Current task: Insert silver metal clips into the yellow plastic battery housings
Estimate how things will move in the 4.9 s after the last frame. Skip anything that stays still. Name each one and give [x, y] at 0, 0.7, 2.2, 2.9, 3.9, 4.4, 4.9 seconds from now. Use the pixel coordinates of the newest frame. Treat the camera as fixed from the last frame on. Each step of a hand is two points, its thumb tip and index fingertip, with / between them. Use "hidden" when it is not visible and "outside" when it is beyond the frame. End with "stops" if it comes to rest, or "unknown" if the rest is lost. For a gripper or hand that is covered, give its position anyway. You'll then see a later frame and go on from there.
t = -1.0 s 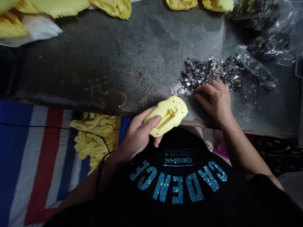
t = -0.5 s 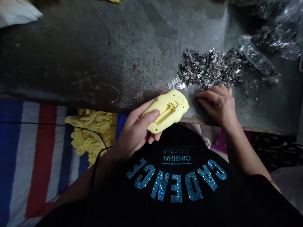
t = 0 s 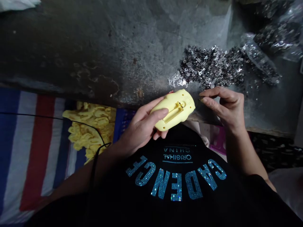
yellow plastic battery housing: [173, 110] [172, 110] [178, 117] [178, 116] [183, 117] [189, 115] [213, 133]
small silver metal clip: [201, 97] [196, 105] [187, 115] [184, 113] [191, 115] hidden hidden
left hand: [173, 108]/[175, 96] [166, 105]/[174, 99] [174, 115]/[176, 102] [175, 113]/[183, 105] [177, 120]/[184, 104] [195, 134]/[198, 106] [211, 172]/[214, 121]
right hand: [200, 101]/[201, 98] [202, 106]/[196, 107] [191, 118]/[188, 118] [198, 118]/[187, 116] [200, 121]/[195, 114] [188, 122]/[191, 95] [216, 139]/[234, 108]

